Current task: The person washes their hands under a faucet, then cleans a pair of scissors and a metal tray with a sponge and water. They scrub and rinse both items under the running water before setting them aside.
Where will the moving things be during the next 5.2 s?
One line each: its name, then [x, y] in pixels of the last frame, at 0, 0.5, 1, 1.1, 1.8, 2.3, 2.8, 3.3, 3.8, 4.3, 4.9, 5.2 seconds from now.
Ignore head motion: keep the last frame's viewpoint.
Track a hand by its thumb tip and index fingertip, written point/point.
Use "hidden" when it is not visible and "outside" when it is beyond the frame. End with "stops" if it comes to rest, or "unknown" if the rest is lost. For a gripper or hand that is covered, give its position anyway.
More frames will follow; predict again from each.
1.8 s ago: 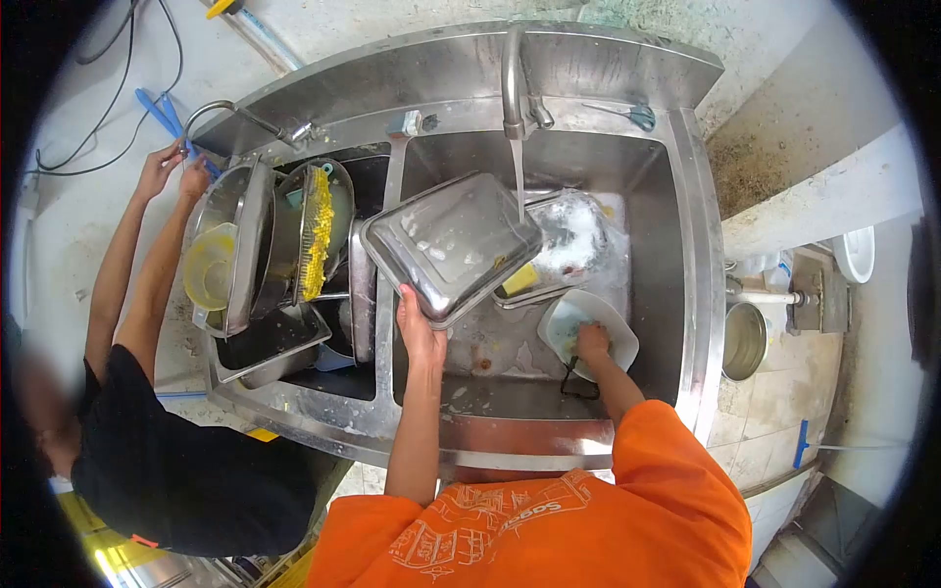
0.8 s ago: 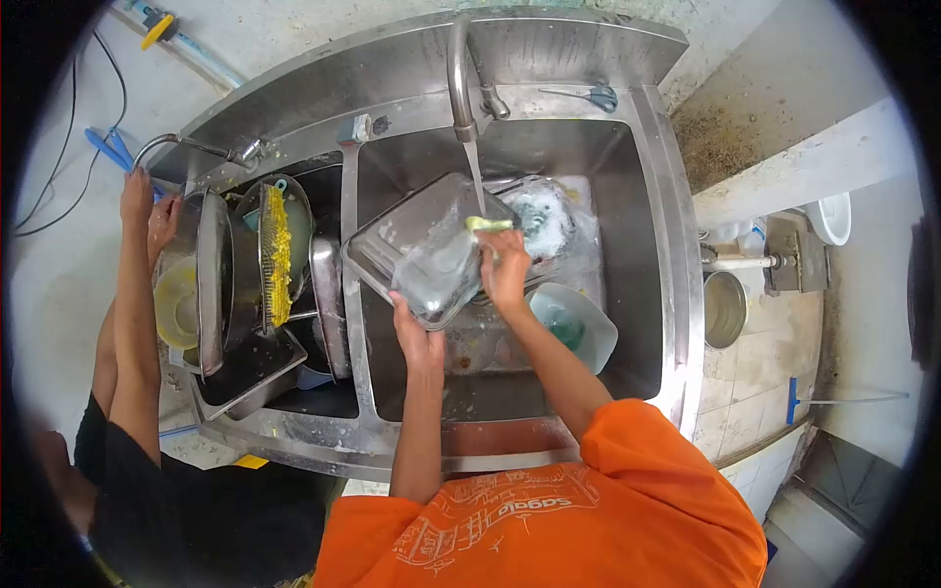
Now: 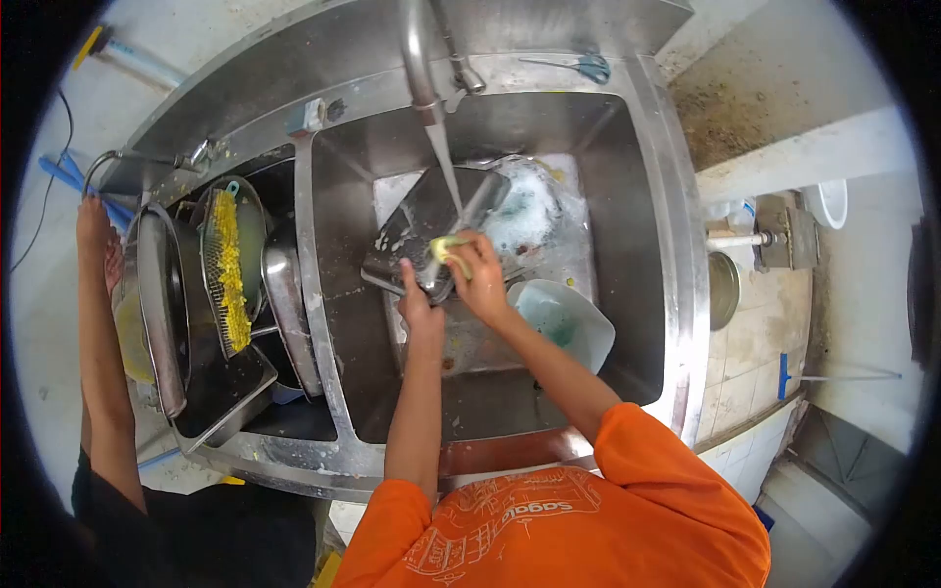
yellow sponge: [450, 251] [437, 251] [452, 214] [447, 231] [445, 227] [454, 215] [413, 293] [398, 253] [413, 200] [411, 205] [441, 199] [443, 195]
left hand: [402, 262]/[418, 264] [407, 269]/[423, 283] [410, 277]/[427, 295] [409, 276]/[425, 294] [410, 279]/[429, 296] [409, 278]/[425, 290] [406, 299]/[430, 285] [414, 307]/[438, 305] [415, 305]/[442, 305] stops
right hand: [451, 267]/[451, 254] [457, 246]/[453, 242] [462, 224]/[460, 221] [459, 231]/[456, 229] [457, 226]/[456, 225] [465, 228]/[460, 225] [430, 299]/[420, 295] [420, 255]/[407, 253] [429, 207]/[422, 199] [420, 216]/[412, 211] [455, 208]/[444, 203] [458, 207]/[447, 201]

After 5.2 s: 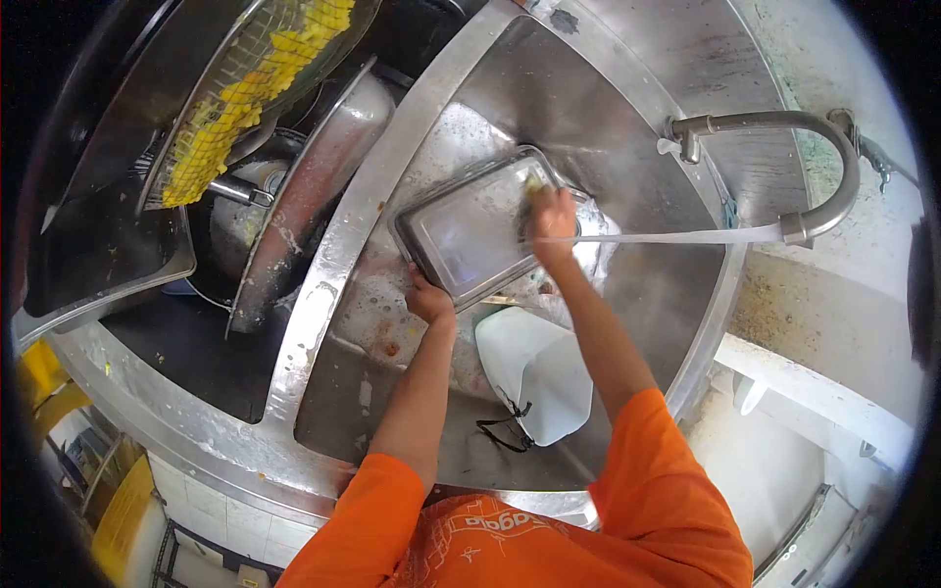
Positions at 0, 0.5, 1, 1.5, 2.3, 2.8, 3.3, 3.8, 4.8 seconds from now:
yellow sponge: [534, 187] [534, 178] [491, 216] [485, 189] [472, 205] [442, 221] [449, 197] [506, 158] [509, 163]
right hand: [537, 210]/[533, 195] [539, 202]/[535, 184] [504, 230]/[497, 215] [489, 221]/[482, 199] [477, 216]/[477, 210] [465, 228]/[462, 217] [461, 204]/[454, 181] [495, 179]/[492, 159] [496, 175]/[504, 154]

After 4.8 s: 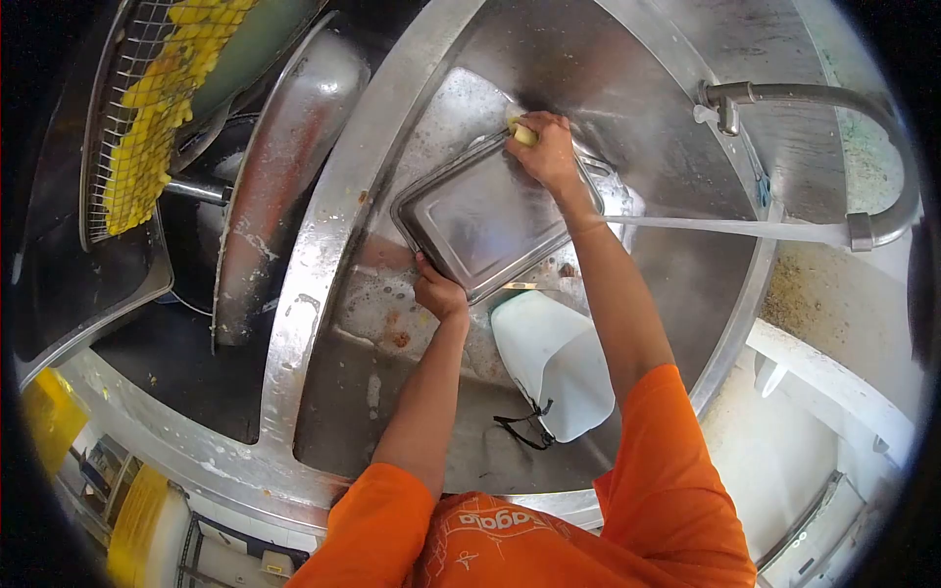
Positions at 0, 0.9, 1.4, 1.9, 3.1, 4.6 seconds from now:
rectangular steel tray: [494, 215] [499, 208] [498, 209] [495, 204] [610, 170] [670, 346]
yellow sponge: [522, 132] [456, 179] [498, 154] [555, 179] [523, 344] [750, 269]
left hand: [417, 252]/[441, 267] [417, 254]/[440, 267] [418, 253]/[441, 265] [420, 252]/[436, 258] [621, 206]/[617, 191] [629, 435]/[546, 422]
right hand: [508, 146]/[516, 122] [483, 197]/[469, 162] [490, 197]/[475, 163] [550, 212]/[538, 178] [530, 344]/[528, 341] [740, 281]/[742, 271]

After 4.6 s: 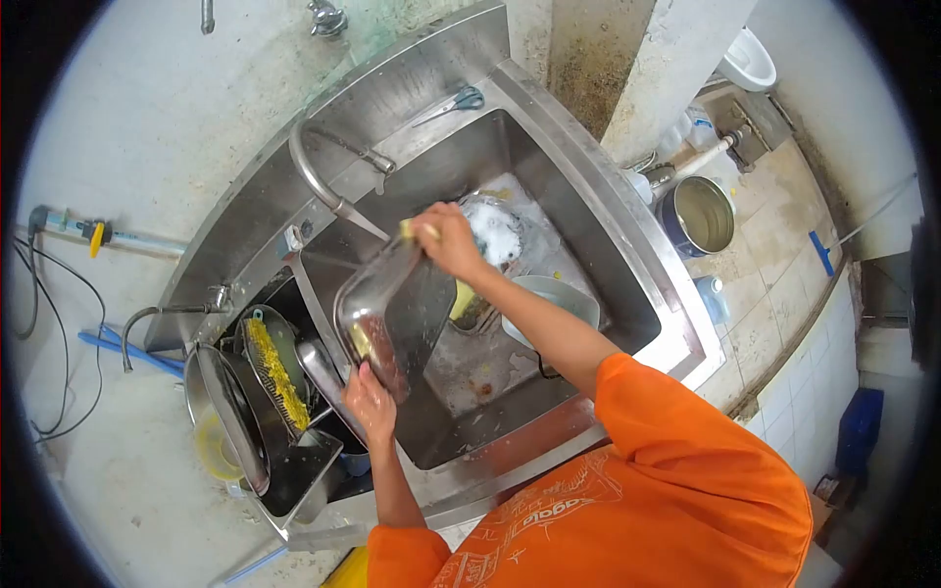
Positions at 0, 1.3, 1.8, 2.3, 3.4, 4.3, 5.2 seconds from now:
rectangular steel tray: [397, 313] [413, 329] [374, 294] [413, 315] [437, 239] [421, 327] [430, 339]
yellow sponge: [412, 229] [344, 272] [411, 216] [400, 232] [538, 210] [383, 229] [390, 248]
left hand: [365, 361]/[372, 374] [355, 314]/[372, 333] [319, 314]/[347, 318] [353, 323]/[377, 321] [382, 269]/[393, 249] [417, 309]/[412, 315] [400, 304]/[407, 316]
right hand: [416, 238]/[410, 237] [344, 269]/[358, 259] [412, 215]/[412, 219] [397, 226]/[402, 226] [520, 205]/[518, 209] [363, 232]/[381, 237] [404, 263]/[406, 257]

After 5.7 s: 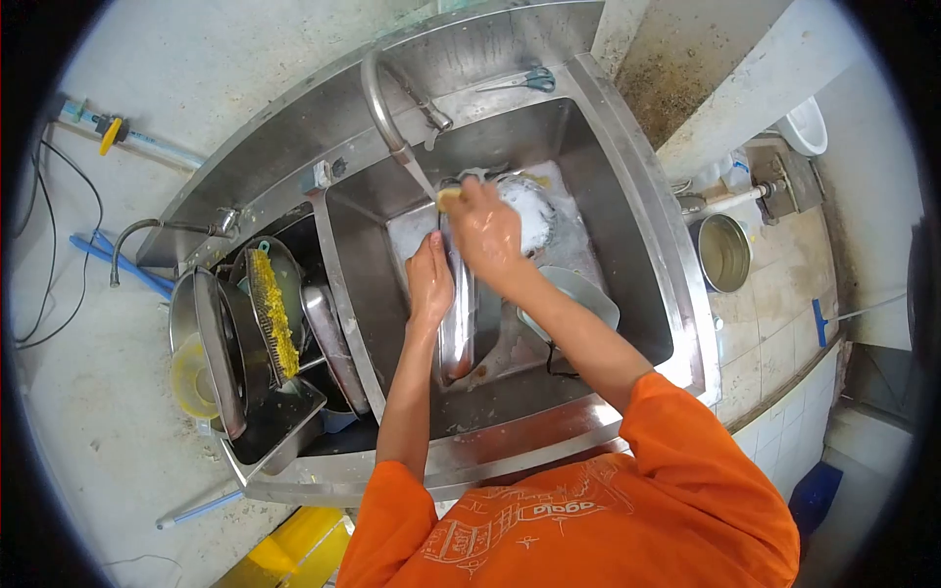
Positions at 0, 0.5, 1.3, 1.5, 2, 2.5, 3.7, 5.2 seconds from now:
rectangular steel tray: [462, 306] [476, 294] [459, 282] [468, 288] [479, 287] [477, 276] [474, 267] [454, 265]
yellow sponge: [448, 197] [463, 217] [467, 206] [426, 224] [443, 210] [469, 190] [491, 185] [451, 206]
left hand: [436, 234]/[445, 246] [452, 239]/[459, 251] [398, 223]/[413, 246] [393, 221]/[421, 243] [412, 211]/[435, 228] [411, 202]/[433, 223] [416, 196]/[432, 206] [373, 264]/[381, 276]
right hand: [456, 223]/[452, 212] [469, 231]/[466, 224] [468, 212]/[466, 207] [445, 222]/[444, 222] [455, 214]/[452, 212] [477, 197]/[475, 196] [488, 202]/[486, 197] [447, 197]/[444, 197]

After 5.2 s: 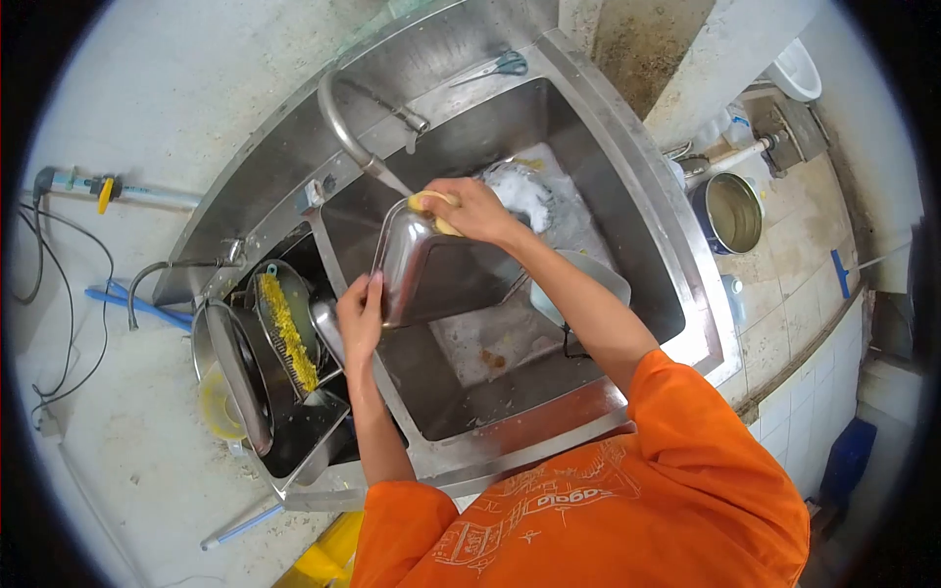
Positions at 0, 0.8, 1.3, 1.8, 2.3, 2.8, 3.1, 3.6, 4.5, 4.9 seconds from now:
rectangular steel tray: [445, 265] [427, 260] [429, 265] [435, 272] [449, 258] [435, 278] [442, 281] [446, 260] [436, 293] [471, 275]
yellow sponge: [434, 207] [464, 173] [470, 171] [463, 179] [478, 177] [382, 237] [432, 199] [456, 192] [495, 223] [536, 210]
left hand: [368, 274]/[378, 285] [341, 273]/[365, 296] [339, 286]/[370, 307] [340, 301]/[369, 305] [354, 315]/[368, 309] [360, 277]/[383, 272] [365, 273]/[394, 269] [361, 259]/[384, 249] [357, 315]/[372, 285] [416, 319]/[418, 283]
right hand: [427, 200]/[426, 199] [463, 179]/[463, 175] [465, 181]/[461, 179] [462, 183]/[466, 176] [464, 158]/[468, 169] [395, 235]/[396, 223] [439, 202]/[439, 197] [456, 209]/[458, 197] [487, 204]/[495, 206] [525, 194]/[539, 194]

